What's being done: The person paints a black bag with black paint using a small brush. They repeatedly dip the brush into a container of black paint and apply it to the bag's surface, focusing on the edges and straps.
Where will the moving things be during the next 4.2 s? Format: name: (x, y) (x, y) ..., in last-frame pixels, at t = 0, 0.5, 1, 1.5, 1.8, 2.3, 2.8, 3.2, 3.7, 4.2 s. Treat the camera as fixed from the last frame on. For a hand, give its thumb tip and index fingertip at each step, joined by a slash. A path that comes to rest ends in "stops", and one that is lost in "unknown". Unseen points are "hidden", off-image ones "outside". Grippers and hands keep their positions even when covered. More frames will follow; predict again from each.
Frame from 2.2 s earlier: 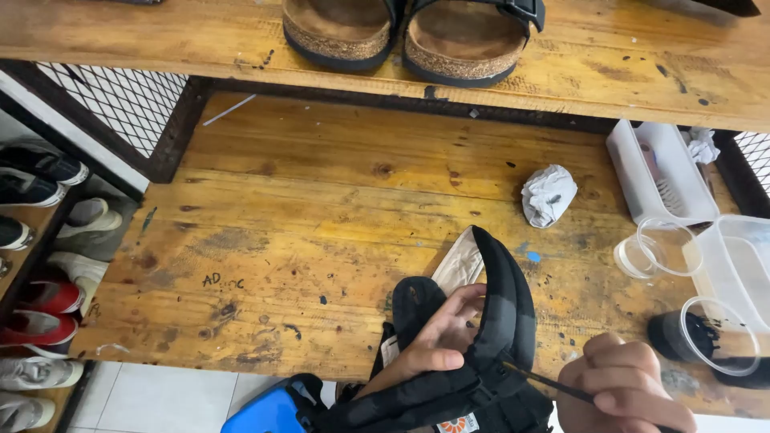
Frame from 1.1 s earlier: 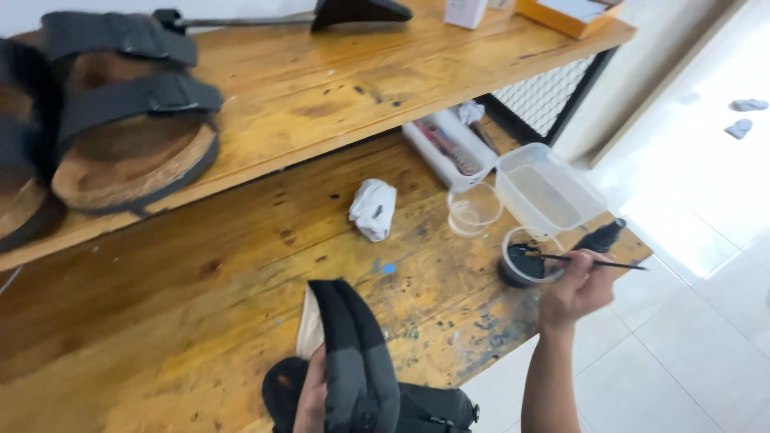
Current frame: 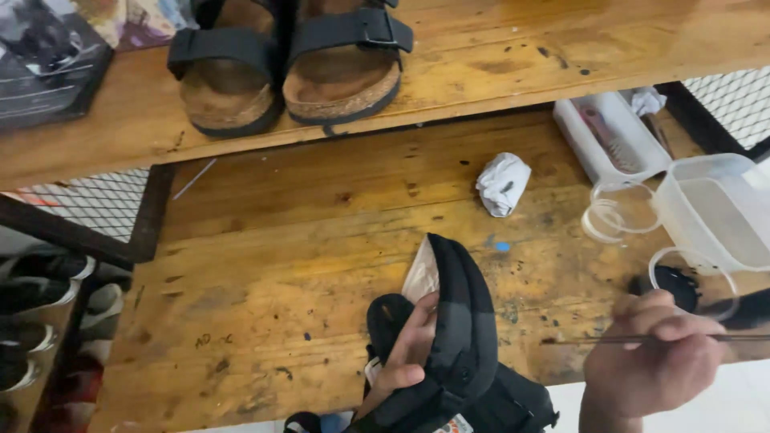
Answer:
thin black paintbrush: (656, 339) (562, 339) (560, 342) (571, 341) (566, 351) (576, 339) (575, 362) (577, 360) (571, 366) (572, 359)
right hand: (704, 345)/(666, 337) (569, 342)/(537, 345) (566, 341)/(537, 345) (576, 344)/(548, 348) (569, 352)/(541, 357) (580, 341)/(551, 345) (575, 365)/(547, 366) (575, 363)/(548, 362) stops

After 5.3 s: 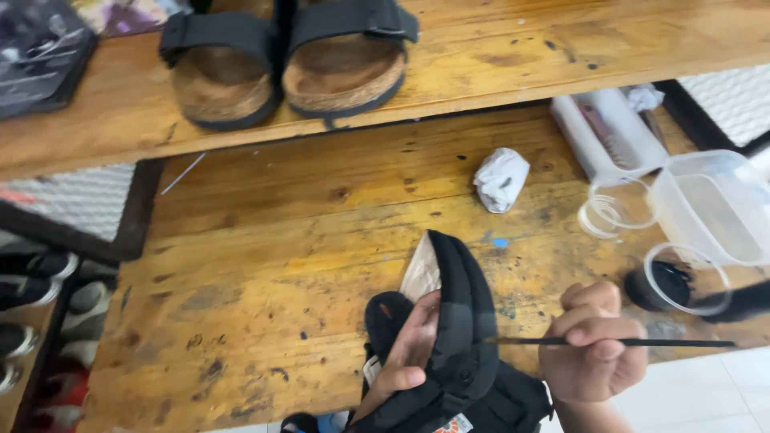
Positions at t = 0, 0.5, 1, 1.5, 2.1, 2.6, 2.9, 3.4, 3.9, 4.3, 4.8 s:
black padded bag with straps: (457, 363) (479, 330) (479, 332) (479, 333) (462, 354) (458, 361) stops
thin black paintbrush: (605, 342) (765, 306) (754, 290) outside (575, 337) (572, 329) (563, 342) (577, 349) (564, 357) (568, 357) (565, 351)
left hand: (424, 356)/(452, 285) (405, 349)/(454, 282) unknown
right hand: (611, 346)/(579, 340) outside/(745, 295) (753, 281)/(721, 285) outside (588, 336)/(564, 343) (573, 329)/(557, 339) (562, 341)/(544, 351) (575, 350)/(555, 357) (557, 359)/(542, 368) (553, 357)/(541, 366) (546, 351)/(537, 358)

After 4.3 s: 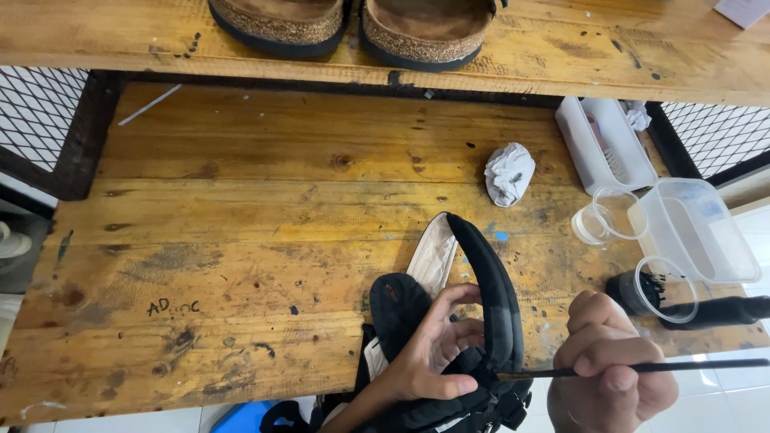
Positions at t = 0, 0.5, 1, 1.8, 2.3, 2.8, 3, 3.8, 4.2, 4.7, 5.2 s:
black padded bag with straps: (493, 361) (494, 361) (495, 363) (496, 362) (496, 361) (497, 362) (491, 358) (446, 329) (445, 329) (447, 329) (500, 359)
thin black paintbrush: (633, 368) (632, 362) (629, 363) (652, 384) (649, 375) (681, 371) outside (718, 297) (719, 296) (724, 301) (647, 331)
left hand: (472, 378)/(483, 292) (472, 378)/(482, 292) (474, 380)/(484, 293) (474, 378)/(485, 293) (476, 377)/(485, 291) (476, 378)/(483, 291) (466, 384)/(471, 291) (412, 309)/(417, 287) (414, 309)/(420, 284) (412, 306)/(421, 283) (480, 372)/(481, 288)
right hand: (623, 368)/(595, 373) (618, 362)/(591, 366) (611, 364)/(583, 363) (640, 384)/(606, 380) (643, 378)/(610, 372) (686, 378)/(641, 366) outside/(758, 339) (721, 290)/(697, 295) (717, 288)/(692, 295) (733, 297)/(701, 300) (710, 323)/(671, 327)

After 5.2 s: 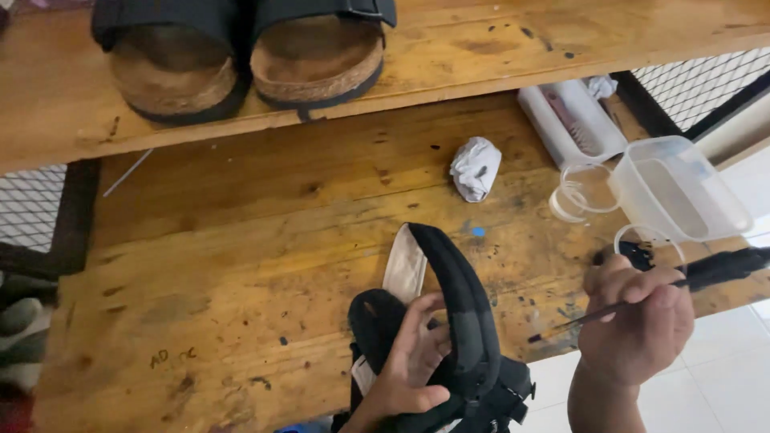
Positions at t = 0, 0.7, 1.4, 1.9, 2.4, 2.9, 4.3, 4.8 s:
thin black paintbrush: (611, 309) (560, 308) (575, 324) (577, 331) (564, 332) (561, 330) (522, 328) (519, 327)
left hand: (443, 380)/(445, 292) (440, 391)/(450, 301) (443, 390)/(451, 301) (444, 392)/(453, 300) (446, 392)/(453, 302) (444, 394)/(454, 303) stops
right hand: (669, 292)/(635, 301) (567, 303)/(543, 320) (576, 324)/(551, 339) (567, 336)/(546, 346) (551, 339)/(535, 349) (543, 338)/(528, 348) (504, 338)/(498, 344) (497, 338)/(494, 345)

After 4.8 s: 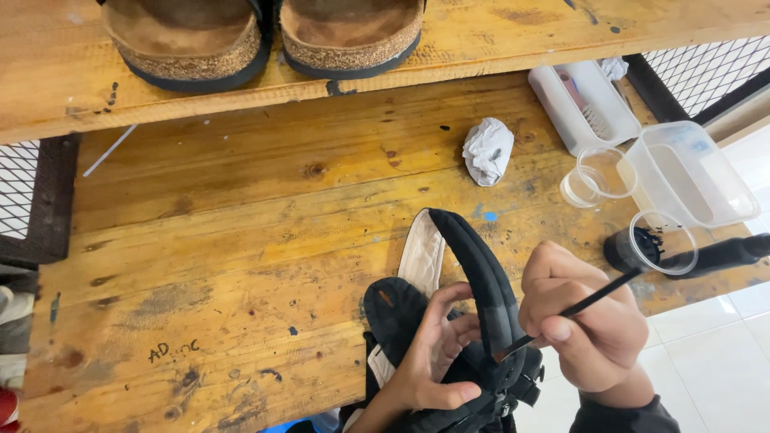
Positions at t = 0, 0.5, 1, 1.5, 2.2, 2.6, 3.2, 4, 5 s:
black padded bag with straps: (493, 354) (492, 353) (492, 353) (493, 353) (494, 354) (495, 357) (464, 335) (439, 318) (461, 328)
thin black paintbrush: (569, 314) (592, 324) (583, 321) (596, 339) (606, 353) (681, 333) (764, 261) (714, 232) (754, 256)
left hand: (476, 385)/(477, 290) (476, 385)/(475, 291) (477, 383)/(478, 289) (478, 384)/(477, 289) (478, 382)/(477, 289) (477, 377)/(473, 285) (419, 324)/(430, 284) (403, 305)/(406, 280) (424, 323)/(429, 283)
right hand: (551, 325)/(536, 331) (570, 340)/(546, 340) (567, 333)/(544, 337) (577, 349)/(555, 350) (582, 362)/(557, 358) (702, 328)/(655, 319) outside/(746, 259) (708, 228)/(694, 247) (769, 252)/(741, 248)

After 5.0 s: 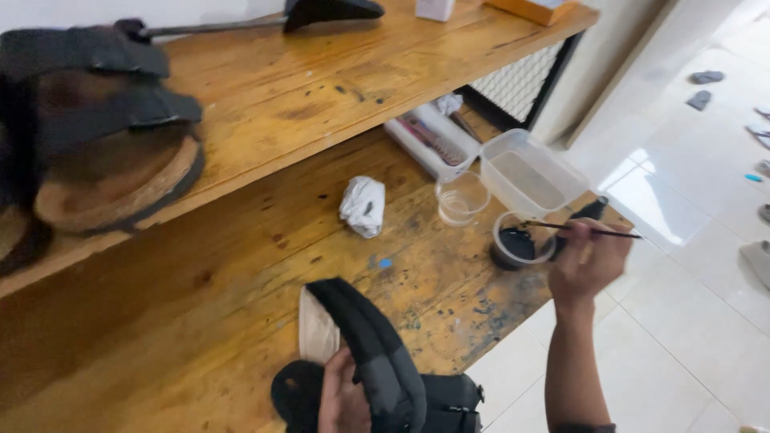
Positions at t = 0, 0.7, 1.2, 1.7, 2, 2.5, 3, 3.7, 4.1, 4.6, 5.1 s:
black padded bag with straps: (387, 381) (383, 399) (380, 399) stops
thin black paintbrush: (581, 230) (443, 319) (424, 317) (419, 329) (413, 333) (400, 321) (406, 339) (409, 344) (432, 336) (431, 338) (419, 322)
left hand: (345, 392)/(349, 346) outside/(356, 342) outside/(357, 343) outside/(360, 347) stops
right hand: (586, 224)/(573, 226) (447, 316)/(433, 334) (423, 320)/(414, 334) (414, 335)/(409, 350) (407, 339)/(402, 353) (395, 324)/(392, 342) (398, 346)/(396, 360) (399, 354)/(397, 366) (427, 338)/(421, 355) (423, 345)/(416, 360) (411, 330)/(409, 346)

